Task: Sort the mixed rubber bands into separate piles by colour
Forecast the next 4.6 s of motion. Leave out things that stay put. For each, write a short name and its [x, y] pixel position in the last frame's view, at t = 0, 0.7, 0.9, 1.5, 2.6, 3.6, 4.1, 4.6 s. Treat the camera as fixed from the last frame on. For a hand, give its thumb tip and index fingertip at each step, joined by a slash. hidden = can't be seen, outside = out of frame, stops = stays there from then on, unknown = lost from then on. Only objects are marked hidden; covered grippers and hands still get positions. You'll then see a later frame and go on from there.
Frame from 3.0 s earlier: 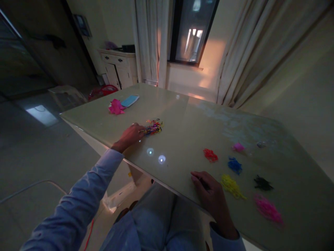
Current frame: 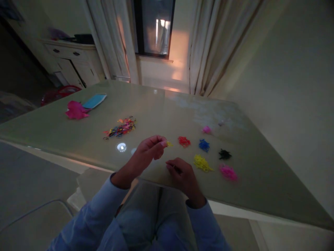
yellow rubber band: [169, 144] [204, 159] [204, 159] hidden hidden hidden hidden hidden
left hand: [167, 142]/[166, 145] [204, 156]/[204, 158] [201, 156]/[203, 158] [191, 151]/[194, 151] [130, 152]/[134, 151] stops
right hand: [169, 165]/[165, 165] [169, 169]/[165, 167] [170, 170]/[165, 170] [169, 166]/[165, 166] [134, 132]/[132, 129] [132, 128]/[131, 129] [131, 129]/[130, 129] [130, 127]/[128, 129]

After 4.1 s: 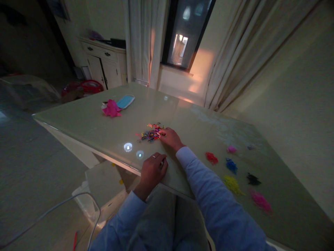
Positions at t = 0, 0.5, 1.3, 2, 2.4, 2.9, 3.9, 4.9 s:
light pink rubber band: hidden [159, 133] [163, 131] [217, 160] [272, 198] [274, 211] stops
left hand: [165, 159]/[167, 159] [165, 159]/[167, 159] [165, 159]/[167, 159] [164, 158]/[164, 155] [164, 157]/[161, 153] [166, 157]/[161, 155] [165, 157]/[163, 155] [159, 134]/[158, 135]
right hand: [160, 136]/[158, 135] [160, 134]/[158, 135] [162, 130]/[161, 134] [222, 165]/[217, 169] [280, 201]/[271, 198] [285, 213]/[276, 212] [198, 177]/[195, 176] [201, 181]/[197, 180]

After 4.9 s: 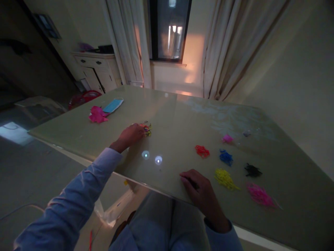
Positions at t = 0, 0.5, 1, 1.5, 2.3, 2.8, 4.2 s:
pink rubber band: hidden [144, 127] [172, 146] [244, 172] [267, 192] hidden hidden
left hand: [143, 133]/[143, 135] [143, 131]/[143, 131] [173, 148]/[171, 144] [243, 174]/[243, 174] [258, 186]/[264, 191] [228, 163]/[230, 164] [155, 158]/[159, 158]
right hand: [183, 178]/[180, 178] [184, 178]/[180, 178] [183, 178]/[180, 177] [182, 180]/[178, 171] [186, 179]/[183, 169] unknown

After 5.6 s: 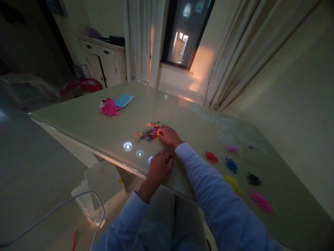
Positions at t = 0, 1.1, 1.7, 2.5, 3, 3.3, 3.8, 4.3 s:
pale pink rubber band: [158, 132] [187, 147] [240, 157] hidden hidden hidden hidden hidden
blue rubber band: hidden hidden hidden hidden hidden hidden [149, 137] [164, 141]
left hand: [169, 159]/[174, 159] [169, 158]/[173, 157] [172, 158]/[172, 157] [171, 158]/[172, 157] [152, 145]/[154, 141] [148, 141]/[148, 141] [149, 140]/[148, 142] [165, 143]/[162, 146]
right hand: [159, 133]/[157, 136] [191, 146]/[187, 144] [241, 162]/[238, 160] [205, 170]/[201, 170] [195, 171]/[191, 173] stops

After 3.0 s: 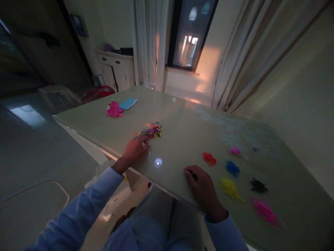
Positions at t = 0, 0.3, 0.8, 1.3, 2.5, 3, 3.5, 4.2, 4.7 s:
blue rubber band: hidden hidden [146, 136] [154, 139] [235, 166] hidden hidden hidden hidden
left hand: [147, 144]/[151, 140] [145, 140]/[146, 140] [145, 139]/[145, 141] [154, 140]/[153, 144] [233, 164]/[230, 167] [210, 157]/[210, 159] [167, 156]/[168, 157] stops
right hand: [187, 171]/[185, 173] [186, 171]/[184, 173] [187, 172]/[184, 173] [187, 171]/[184, 173] [183, 174]/[181, 170] [185, 173]/[181, 170] [186, 160]/[185, 164] [162, 137]/[161, 138] [169, 136]/[169, 139]

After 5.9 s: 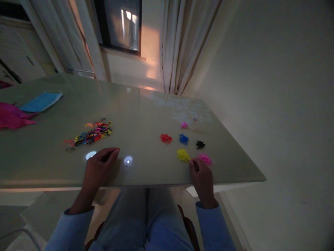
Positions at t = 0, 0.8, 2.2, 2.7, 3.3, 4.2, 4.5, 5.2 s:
red rubber band: hidden hidden hidden [91, 125] [102, 129] [167, 137] [168, 138] hidden
left hand: [119, 151]/[118, 151] [118, 151]/[119, 151] [98, 135]/[100, 136] [89, 129]/[92, 131] [101, 129]/[102, 136] [167, 137]/[167, 141] [169, 139]/[169, 142] [127, 152]/[129, 153]
right hand: [191, 161]/[189, 163] [161, 164]/[160, 165] [162, 160]/[165, 168] [161, 160]/[164, 167] [162, 160]/[165, 168] [162, 161]/[164, 169] [161, 161]/[164, 170] [160, 158]/[163, 166]

